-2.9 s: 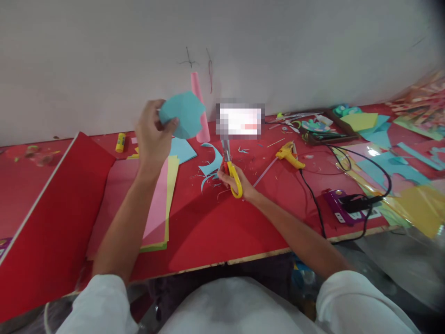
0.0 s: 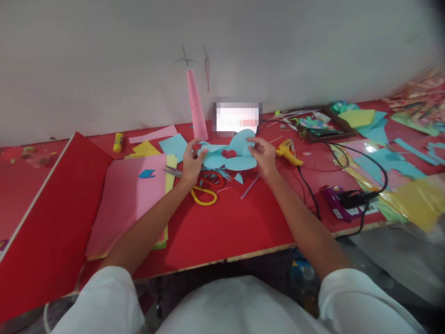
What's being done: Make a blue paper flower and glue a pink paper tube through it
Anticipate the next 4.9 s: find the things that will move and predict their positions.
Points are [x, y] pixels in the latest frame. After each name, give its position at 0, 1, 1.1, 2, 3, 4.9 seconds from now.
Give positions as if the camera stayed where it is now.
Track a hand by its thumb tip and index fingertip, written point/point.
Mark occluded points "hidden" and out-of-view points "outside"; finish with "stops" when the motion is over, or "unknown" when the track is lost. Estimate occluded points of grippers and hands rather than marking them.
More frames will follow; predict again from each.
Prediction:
blue paper flower cutout: [228, 156] [233, 150] [233, 150] [227, 147] [225, 153] [234, 162]
left hand: [208, 147]/[202, 141] [212, 153]/[214, 148] [215, 155]/[214, 151] [212, 153]/[207, 140] [213, 153]/[198, 134] [220, 160]/[224, 155]
right hand: [246, 146]/[246, 140] [251, 148]/[250, 137] [248, 148]/[248, 137] [245, 145]/[245, 139] [243, 148]/[245, 147] [248, 144]/[235, 149]

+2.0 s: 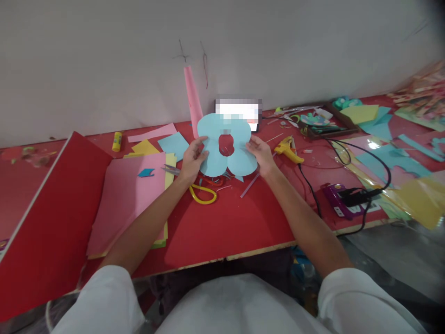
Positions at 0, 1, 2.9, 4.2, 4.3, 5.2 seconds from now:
blue paper flower cutout: [226, 145] [224, 151] [234, 160] [216, 166] [216, 167] [216, 151]
left hand: [211, 151]/[206, 138] [212, 151]/[197, 133] [220, 158]/[224, 153] [214, 151]/[211, 156] [215, 152]/[212, 156] [215, 152]/[211, 149]
right hand: [245, 143]/[245, 136] [242, 146]/[245, 145] [248, 141]/[234, 147] [224, 163]/[232, 169] [223, 164]/[231, 170] [229, 154]/[231, 161]

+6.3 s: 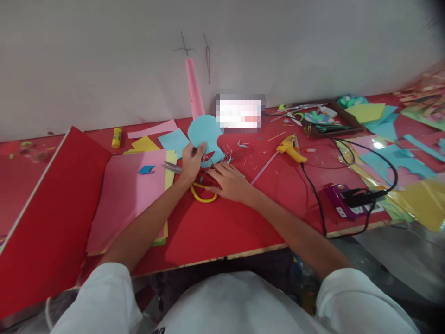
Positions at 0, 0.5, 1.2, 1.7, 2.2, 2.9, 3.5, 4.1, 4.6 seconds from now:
blue paper flower cutout: [206, 137] [203, 124] [164, 100] [199, 121] [202, 113] [225, 146] [186, 110] [183, 103] [192, 108]
scissors with yellow and red handles: [192, 177] [191, 177] [204, 153] [206, 154] [224, 159] [254, 144] [231, 157] [222, 162] [221, 162]
left hand: [207, 142]/[202, 152] [205, 134]/[199, 148] [175, 124]/[176, 132] [200, 126]/[194, 145] [205, 132]/[199, 140] [226, 156]/[217, 159] [204, 129]/[195, 140] [203, 125]/[194, 141] [206, 133]/[191, 145]
right hand: [204, 188]/[205, 174] [211, 183]/[198, 175] [215, 167]/[216, 157] [212, 171]/[215, 164] [208, 173]/[218, 171] [229, 153]/[239, 158] [224, 165]/[221, 170] [216, 171]/[224, 179] [214, 172]/[224, 180]

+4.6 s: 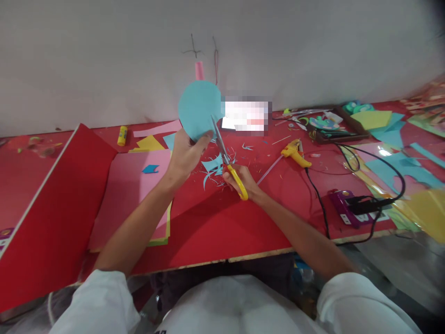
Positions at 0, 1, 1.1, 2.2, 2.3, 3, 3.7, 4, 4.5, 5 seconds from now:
blue paper flower cutout: [201, 109] [200, 112] [200, 113] [201, 115] [202, 115] [204, 117] [207, 121] [206, 121] [199, 129] [203, 133]
left hand: [214, 134]/[198, 146] [220, 131]/[203, 147] [220, 131]/[204, 147] [206, 120]/[193, 137] [207, 120]/[195, 137] [211, 125]/[199, 141] [215, 130]/[205, 146] [209, 124]/[200, 140] [200, 126]/[188, 129] unknown

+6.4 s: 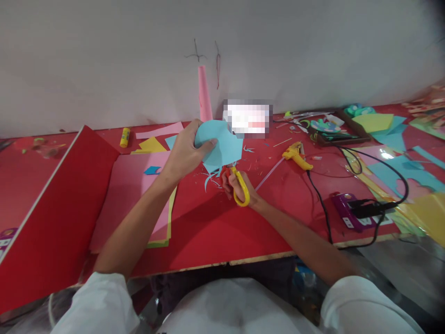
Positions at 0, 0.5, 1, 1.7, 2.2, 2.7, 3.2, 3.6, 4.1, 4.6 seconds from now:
blue paper flower cutout: [219, 145] [216, 140] [185, 119] [177, 112] [201, 121] [220, 157] [229, 157] [227, 155] stops
scissors with yellow and red handles: [234, 170] [233, 168] [231, 162] [200, 185] [198, 185] [197, 190] stops
left hand: [216, 143]/[209, 136] [215, 138]/[204, 134] [184, 115]/[167, 103] [166, 118]/[141, 87] [195, 121]/[179, 106] [218, 144]/[220, 140] [228, 156]/[222, 154] [225, 154]/[218, 157] stops
right hand: [229, 174]/[229, 188] [234, 175]/[221, 182] [222, 168]/[228, 177] [208, 195]/[205, 181] [204, 197]/[202, 180] [235, 158]/[230, 166] [232, 159]/[233, 161] stops

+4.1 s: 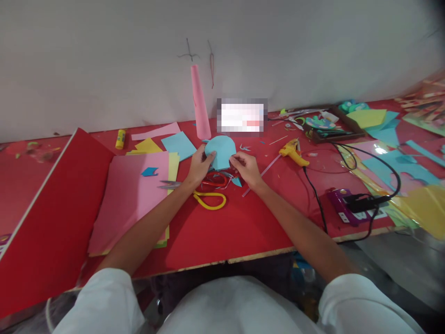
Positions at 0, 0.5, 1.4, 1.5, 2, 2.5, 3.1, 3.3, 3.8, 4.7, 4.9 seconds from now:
blue paper flower cutout: [220, 152] [221, 152] [223, 152] [222, 151] [221, 150] [222, 151] [221, 154] [222, 157] [226, 158] [230, 155] [231, 155]
left hand: [218, 151]/[210, 156] [219, 152]/[212, 156] [225, 156]/[215, 164] [224, 156]/[215, 163] [223, 156]/[215, 162] [224, 157]/[215, 163] [226, 161]/[215, 165] [230, 165]/[216, 169] [219, 153]/[208, 166] [208, 146]/[206, 144] [209, 147]/[209, 142]
right hand: [229, 157]/[230, 162] [228, 158]/[231, 162] [232, 154]/[233, 162] [230, 155]/[233, 161] [236, 151]/[233, 159] [234, 152]/[234, 162] [231, 159]/[229, 148] [227, 161]/[224, 151] [239, 150]/[241, 158] [252, 141]/[251, 149] [254, 139]/[252, 149]

